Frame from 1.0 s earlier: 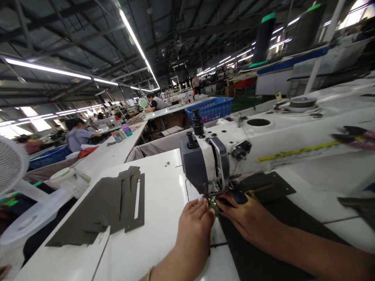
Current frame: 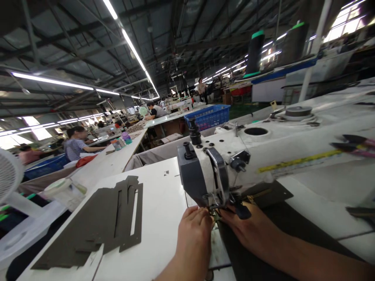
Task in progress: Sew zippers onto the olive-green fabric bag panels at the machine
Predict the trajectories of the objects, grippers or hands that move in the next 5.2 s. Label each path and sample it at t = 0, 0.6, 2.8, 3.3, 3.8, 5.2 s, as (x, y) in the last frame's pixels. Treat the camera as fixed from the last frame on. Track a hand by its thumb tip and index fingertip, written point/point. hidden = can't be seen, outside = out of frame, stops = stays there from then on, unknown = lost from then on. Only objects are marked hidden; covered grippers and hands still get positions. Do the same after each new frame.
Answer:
olive-green fabric panel with zipper: (272, 242) (269, 228) hidden outside outside outside
left hand: (212, 218)/(216, 226) (204, 221)/(211, 218) unknown
right hand: (228, 215)/(213, 217) (223, 219)/(220, 205) unknown

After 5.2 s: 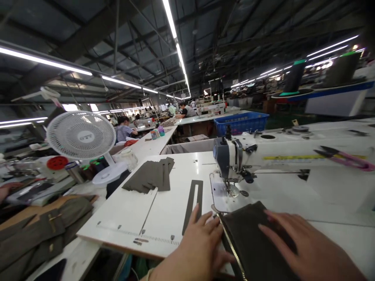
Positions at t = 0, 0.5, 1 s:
olive-green fabric panel with zipper: (258, 246) (266, 225) (269, 226)
left hand: (231, 253)/(229, 228) (255, 252)/(236, 202) (250, 237)/(241, 202)

